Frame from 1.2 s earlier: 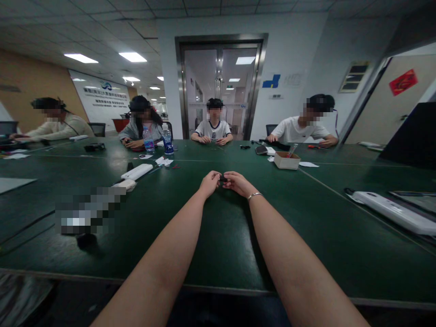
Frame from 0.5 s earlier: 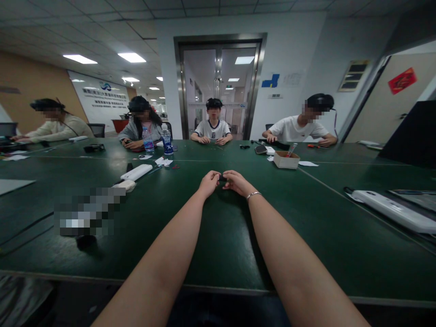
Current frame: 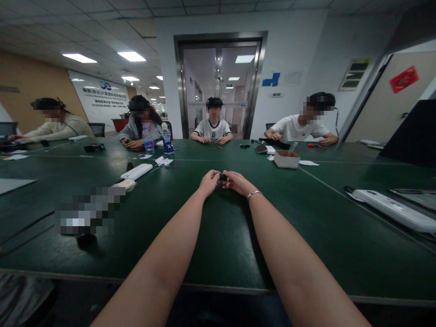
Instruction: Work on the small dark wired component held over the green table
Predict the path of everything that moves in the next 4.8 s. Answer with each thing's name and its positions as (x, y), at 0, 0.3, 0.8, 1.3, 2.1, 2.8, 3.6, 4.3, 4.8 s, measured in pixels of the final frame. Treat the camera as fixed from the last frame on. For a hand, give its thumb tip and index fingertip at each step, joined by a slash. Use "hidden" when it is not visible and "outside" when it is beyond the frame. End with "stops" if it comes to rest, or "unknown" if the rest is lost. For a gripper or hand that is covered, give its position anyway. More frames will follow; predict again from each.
right hand: (222, 174)/(224, 175) (222, 177)/(223, 174) (222, 174)/(223, 175) (222, 173)/(224, 175) (223, 175)/(224, 175) (201, 181)/(203, 179) (160, 225)/(167, 228) unknown

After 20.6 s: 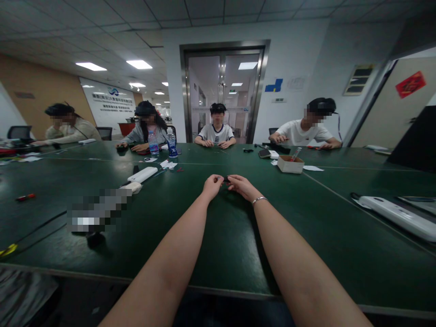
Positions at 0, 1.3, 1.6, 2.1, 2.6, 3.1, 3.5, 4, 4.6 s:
left hand: (223, 178)/(223, 179) (224, 179)/(225, 180) (223, 180)/(225, 183) (225, 184)/(225, 180) (226, 181)/(225, 178) (225, 177)/(224, 180) (224, 178)/(225, 178) (222, 173)/(222, 184) (224, 178)/(219, 189)
right hand: (227, 179)/(227, 178) (228, 181)/(228, 177) (228, 182)/(229, 178) (229, 178)/(229, 180) (228, 178)/(229, 180) (228, 182)/(228, 177) (229, 181)/(229, 177) (228, 183)/(227, 178) (221, 192)/(225, 186)

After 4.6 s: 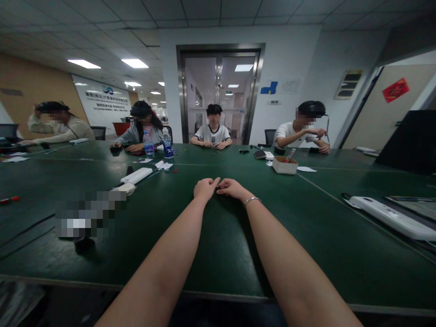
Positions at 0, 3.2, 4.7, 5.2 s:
small dark electronic component: (218, 187) (189, 202) (222, 180) (223, 181)
left hand: (220, 178)/(214, 190) (191, 200)/(191, 196) (217, 175)/(216, 179) (221, 179)/(220, 179)

